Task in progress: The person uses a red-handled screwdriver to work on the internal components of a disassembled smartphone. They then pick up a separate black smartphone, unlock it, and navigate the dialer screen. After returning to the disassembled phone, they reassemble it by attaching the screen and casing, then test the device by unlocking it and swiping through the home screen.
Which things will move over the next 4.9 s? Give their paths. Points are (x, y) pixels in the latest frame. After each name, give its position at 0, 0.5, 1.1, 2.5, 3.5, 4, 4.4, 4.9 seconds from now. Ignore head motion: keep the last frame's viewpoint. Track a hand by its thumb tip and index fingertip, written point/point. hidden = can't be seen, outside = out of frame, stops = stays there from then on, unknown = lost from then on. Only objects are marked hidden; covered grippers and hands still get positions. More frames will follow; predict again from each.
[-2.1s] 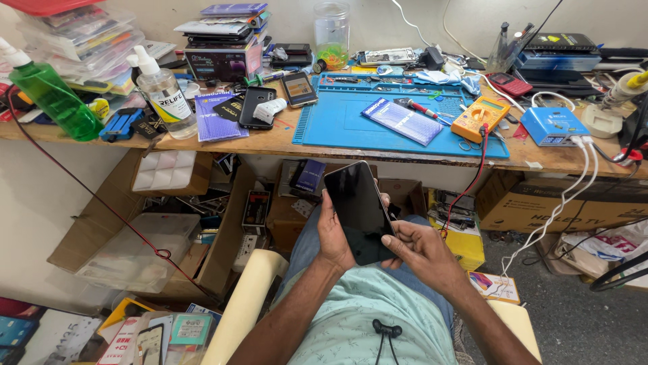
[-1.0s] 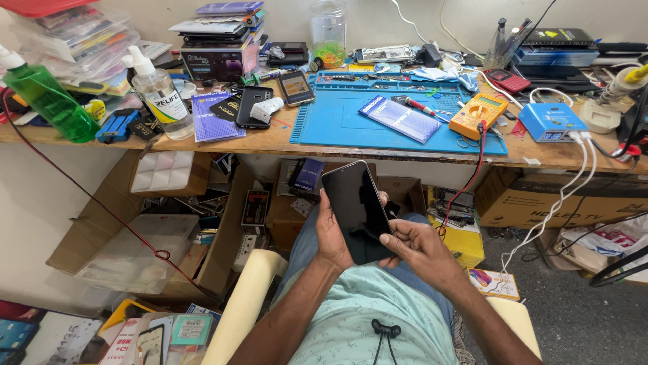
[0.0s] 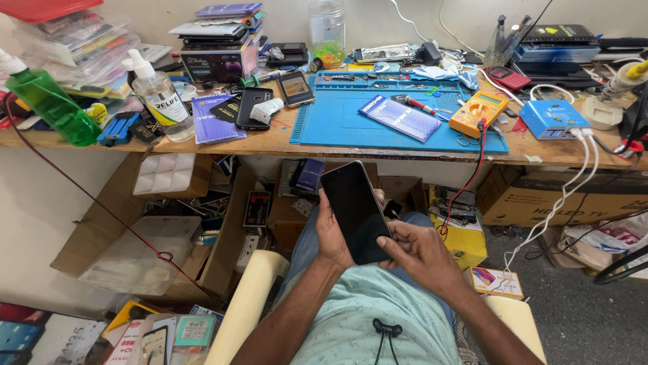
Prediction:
black smartphone: (356, 212) (361, 212) (368, 209) (348, 118) (366, 121) stops
thin metal SIM ejector pin: hidden hidden hidden hidden (408, 118) (390, 113) (387, 109) (381, 109)
left hand: (321, 189)/(364, 186) (348, 191)/(353, 182) (350, 186)/(358, 174) (350, 126)/(349, 108) (366, 125)/(359, 113) (371, 129)/(363, 117) stops
right hand: (382, 241)/(378, 235) (384, 236)/(379, 229) (394, 228)/(387, 217) (408, 109)/(407, 107) (417, 121)/(410, 117) (397, 112)/(394, 108) (393, 110)/(389, 104) (387, 109)/(382, 106)

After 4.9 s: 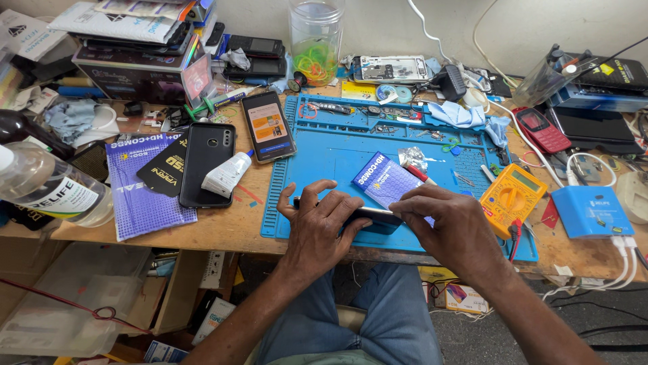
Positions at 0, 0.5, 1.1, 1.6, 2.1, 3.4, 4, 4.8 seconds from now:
black smartphone: (360, 216) (364, 212) (358, 169) (355, 172) (354, 169) (344, 177) (346, 173) (351, 173)
blue plastic pry pick: (467, 197) (467, 197) (467, 197) (467, 197) (467, 197) hidden (404, 213) (401, 212)
small SIM card tray: hidden hidden hidden hidden (385, 187) (401, 188) stops
thin metal SIM ejector pin: (391, 210) (416, 194) hidden hidden hidden hidden hidden hidden
left hand: (370, 225)/(361, 205) (359, 216)/(361, 194) (353, 165)/(304, 125) (360, 176)/(354, 157) (356, 169)/(350, 152) (340, 164)/(342, 158) (359, 170)/(341, 153) (369, 178)/(342, 151)
right hand: (400, 213)/(393, 206) (420, 199)/(414, 190) (392, 203)/(386, 193) (390, 198)/(386, 192) (396, 195)/(385, 188) (468, 212)/(466, 195) (399, 219)/(400, 207) (396, 219)/(400, 205)

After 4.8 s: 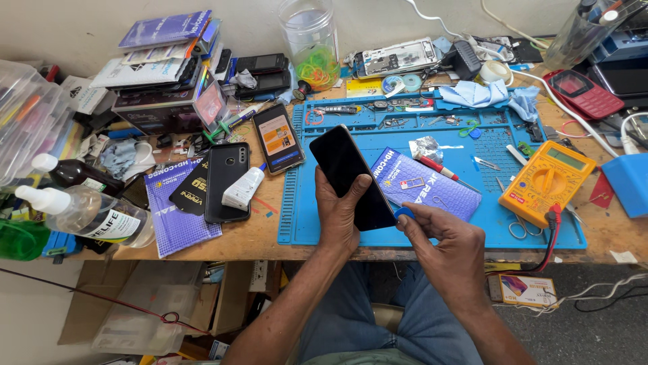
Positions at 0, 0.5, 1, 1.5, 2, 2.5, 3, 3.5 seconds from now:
blue plastic pry pick: (403, 213) (402, 208) (398, 203) (392, 200) (390, 199) (387, 197) (378, 175) (367, 140)
left hand: (369, 181)/(344, 155) (373, 182)/(344, 155) (373, 180)/(344, 157) (370, 179)/(343, 158) (365, 177)/(341, 160) (363, 176)/(340, 162) (371, 176)/(346, 163) (377, 189)/(351, 168)
right hand: (403, 219)/(407, 204) (399, 216)/(403, 201) (396, 210)/(401, 194) (393, 207)/(399, 197) (391, 203)/(396, 192) (388, 201)/(395, 191) (381, 177)/(387, 166) (370, 143)/(377, 130)

